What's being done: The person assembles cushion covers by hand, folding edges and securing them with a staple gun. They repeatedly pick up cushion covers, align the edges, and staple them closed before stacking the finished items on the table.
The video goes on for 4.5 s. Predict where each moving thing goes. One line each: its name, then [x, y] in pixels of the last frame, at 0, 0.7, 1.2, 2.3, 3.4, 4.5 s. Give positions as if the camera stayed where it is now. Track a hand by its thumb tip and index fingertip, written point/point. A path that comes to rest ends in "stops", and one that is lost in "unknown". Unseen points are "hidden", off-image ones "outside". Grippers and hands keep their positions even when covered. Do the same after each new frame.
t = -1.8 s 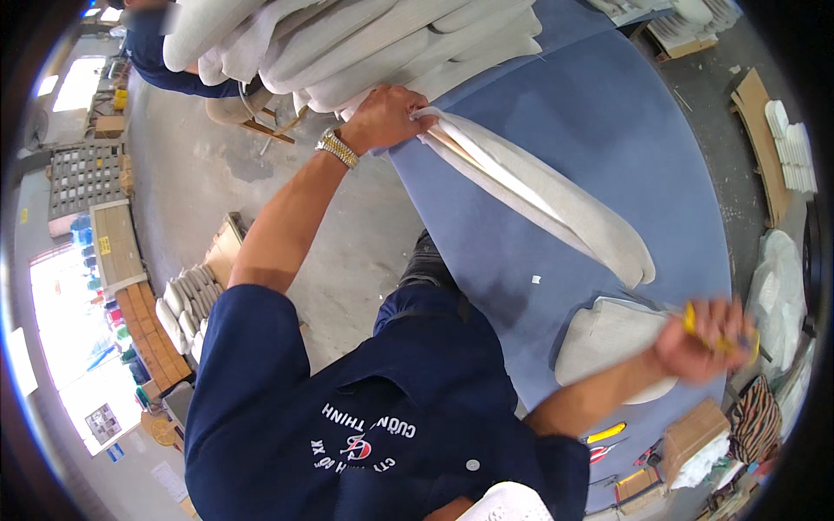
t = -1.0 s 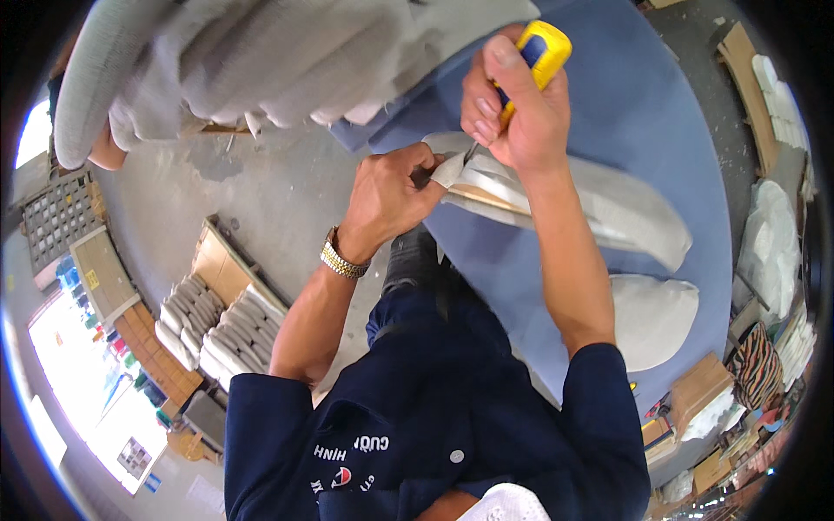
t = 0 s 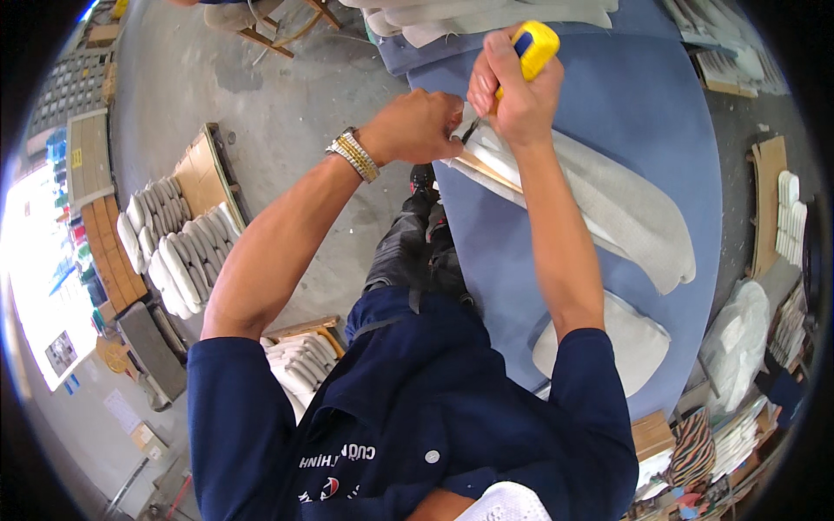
grey fabric-covered cushion: [593, 195] [591, 192] [592, 187] [585, 195] [593, 164] [559, 196]
yellow and blue handled screwdriver: [525, 57] [515, 71] [538, 55] [503, 75] [483, 29] [678, 275]
left hand: [455, 147]/[447, 126] [452, 150]/[438, 127] [457, 150]/[441, 129] [438, 160]/[435, 141] [448, 150]/[421, 139] [459, 239]/[474, 218]
right hand: [484, 36]/[488, 56] [468, 65]/[476, 69] [503, 39]/[497, 59] [456, 69]/[462, 73] [445, 7]/[457, 36] [689, 249]/[678, 255]

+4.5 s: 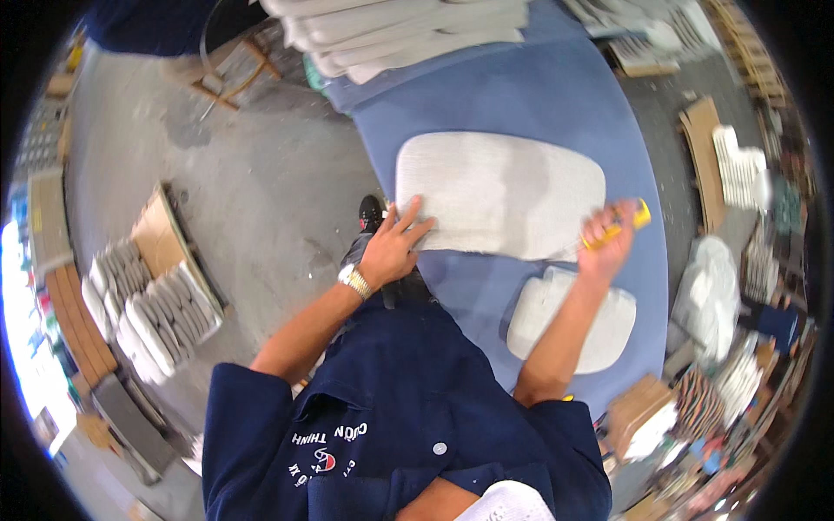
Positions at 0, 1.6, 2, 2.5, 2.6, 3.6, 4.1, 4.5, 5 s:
grey fabric-covered cushion: [499, 195] [542, 211] [542, 253] [718, 111] hidden outside hidden hidden hidden
yellow and blue handled screwdriver: [616, 225] [569, 396] stops
left hand: [416, 251]/[427, 229] [502, 223]/[507, 197] [490, 280]/[502, 236] [421, 242]/[478, 74] [343, 143]/outside outside outside outside outside
right hand: [623, 207]/[615, 215] [526, 248]/[508, 232] [515, 287]/[499, 259] [640, 237]/[638, 168] [715, 218]/[709, 148] outside unknown

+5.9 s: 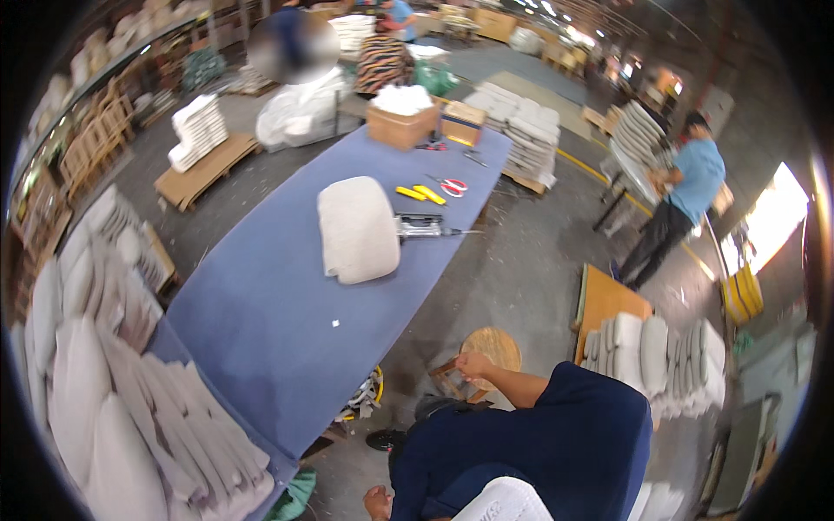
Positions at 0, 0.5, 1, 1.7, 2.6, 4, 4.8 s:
grey fabric-covered cushion: [358, 229] [358, 229] [358, 229] [358, 229] [358, 229] [358, 229] [335, 219]
yellow and blue handled screwdriver: [410, 193] [410, 193] [410, 193] [410, 193] [410, 193] [399, 195] [421, 165]
silver pneumatic staple gun: [421, 227] [421, 227] [421, 227] [421, 227] [421, 227] [421, 227] [403, 223]
left hand: [381, 485]/[382, 488] [400, 393]/[400, 393] [428, 362]/[429, 364] [358, 322]/[371, 325] [365, 335]/[363, 337] [408, 299]/[408, 302] [329, 268]/[321, 281]
right hand: [458, 368]/[459, 374] [492, 392]/[489, 395] [514, 422]/[512, 423] [451, 265]/[451, 267] [448, 207]/[447, 197] [404, 211]/[391, 197] [421, 245]/[399, 237]

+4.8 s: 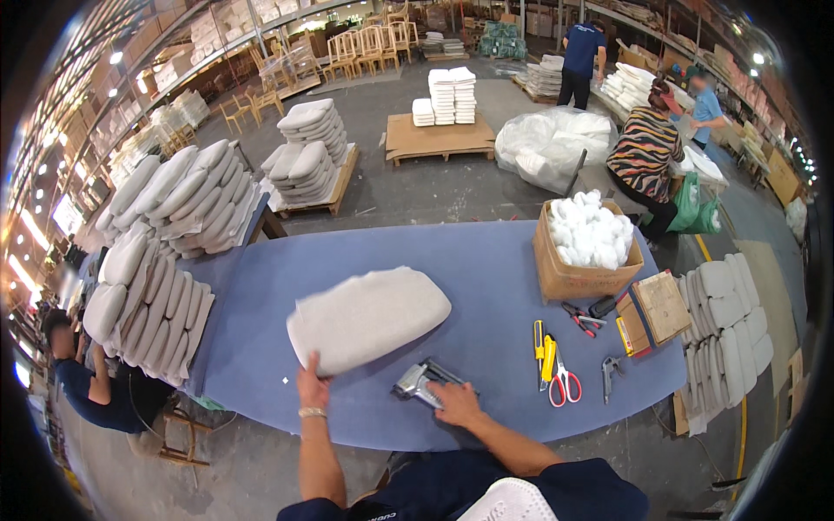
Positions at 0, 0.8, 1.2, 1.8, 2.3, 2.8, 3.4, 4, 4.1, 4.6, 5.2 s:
grey fabric-covered cushion: [369, 319] [429, 319] [441, 321] [424, 326] [404, 328] [396, 388] [408, 382] [362, 365] [361, 359] [342, 319] [316, 356]
silver pneumatic staple gun: [427, 383] [509, 365] [509, 371] stops
left hand: [313, 352]/[315, 350] [419, 262]/[400, 248] [436, 300]/[408, 270] [402, 363]/[388, 326] [370, 414]/[373, 376] [354, 400]/[368, 386] [338, 401]/[368, 385] [296, 298]/[334, 286] [292, 296]/[330, 285] [264, 350]/[260, 305] [270, 399]/[259, 364]
right hand: [437, 411]/[428, 385] [503, 389]/[515, 375] [493, 387]/[504, 373] [473, 381]/[490, 370] [398, 378]/[419, 355] [383, 412]/[399, 399] [398, 410]/[399, 395] [291, 295]/[297, 278] [296, 287]/[294, 282] [291, 258]/[292, 254] [236, 298]/[243, 298]

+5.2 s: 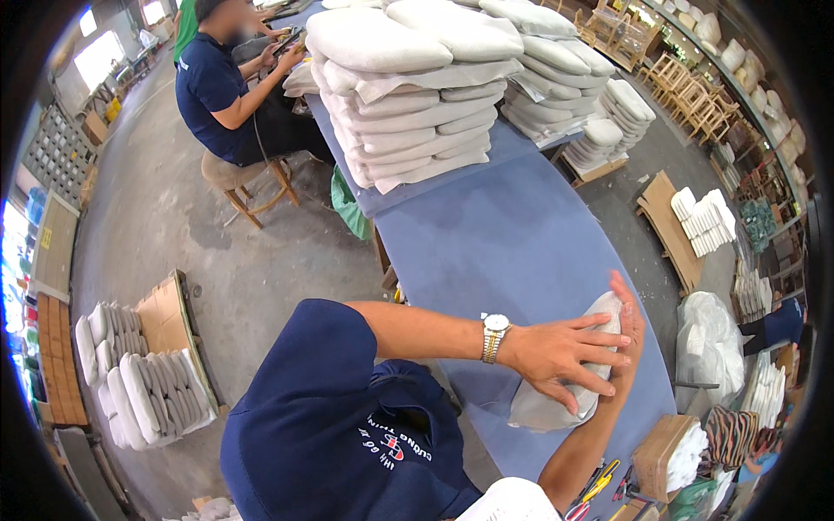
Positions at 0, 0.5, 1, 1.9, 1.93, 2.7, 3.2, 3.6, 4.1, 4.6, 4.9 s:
grey fabric-covered cushion: [571, 371] [587, 349] [569, 334] [607, 364] [607, 365] [612, 363] [620, 357] [626, 373] [615, 387] [612, 393] [608, 422]
left hand: [565, 416]/[607, 398] [621, 368]/[628, 335] [597, 336]/[604, 316] [600, 344]/[618, 332] [601, 345]/[619, 332] [615, 357]/[645, 346] [628, 356]/[662, 334] [629, 378]/[656, 341] [591, 382]/[616, 350] [627, 386]/[656, 367] [635, 406]/[662, 395]
right hand: [630, 304]/[612, 288] [649, 378]/[650, 364] [612, 345]/[611, 350] [604, 353]/[601, 351] [605, 352]/[602, 350] [642, 352]/[621, 362] [657, 350]/[636, 359] [675, 379]/[653, 384] [667, 416]/[648, 413] [654, 382]/[632, 380] [656, 410]/[639, 404]

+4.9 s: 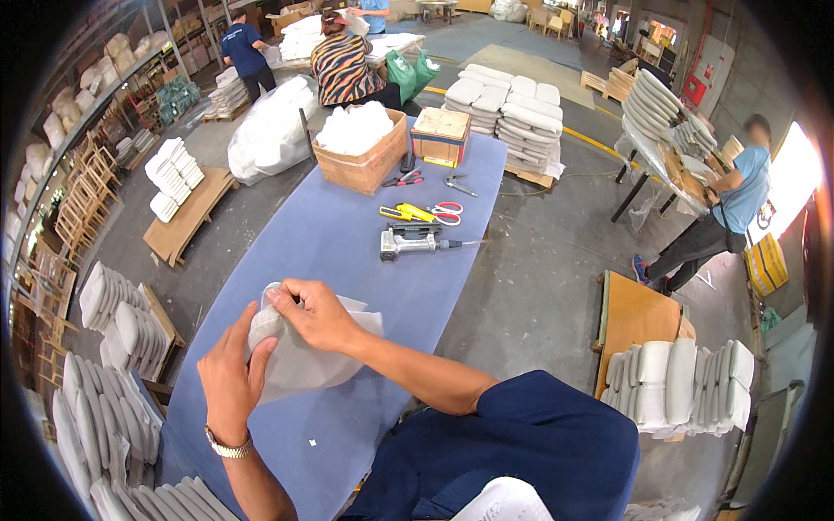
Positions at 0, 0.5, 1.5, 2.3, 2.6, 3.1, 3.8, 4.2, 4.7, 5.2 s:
grey fabric-covered cushion: [306, 349] [303, 341] [290, 347] [306, 344] [309, 316] [307, 301] [307, 313] [302, 313] [285, 292] [290, 291]
left hand: [273, 340]/[251, 305] [282, 315]/[268, 290] [255, 323]/[251, 336] [287, 345]/[309, 333] [271, 299]/[278, 297] [264, 265]/[269, 272] [246, 272]/[261, 270] [242, 293]/[250, 287] [263, 274]/[265, 271] [251, 265]/[267, 261]
right hand: [272, 294]/[279, 309] [291, 313]/[294, 296] [261, 319]/[268, 321] [261, 300]/[235, 283] [265, 258]/[254, 250] [274, 253]/[266, 252] [252, 262]/[255, 263] [244, 281]/[245, 283] [261, 263]/[266, 266] [258, 260]/[261, 262]

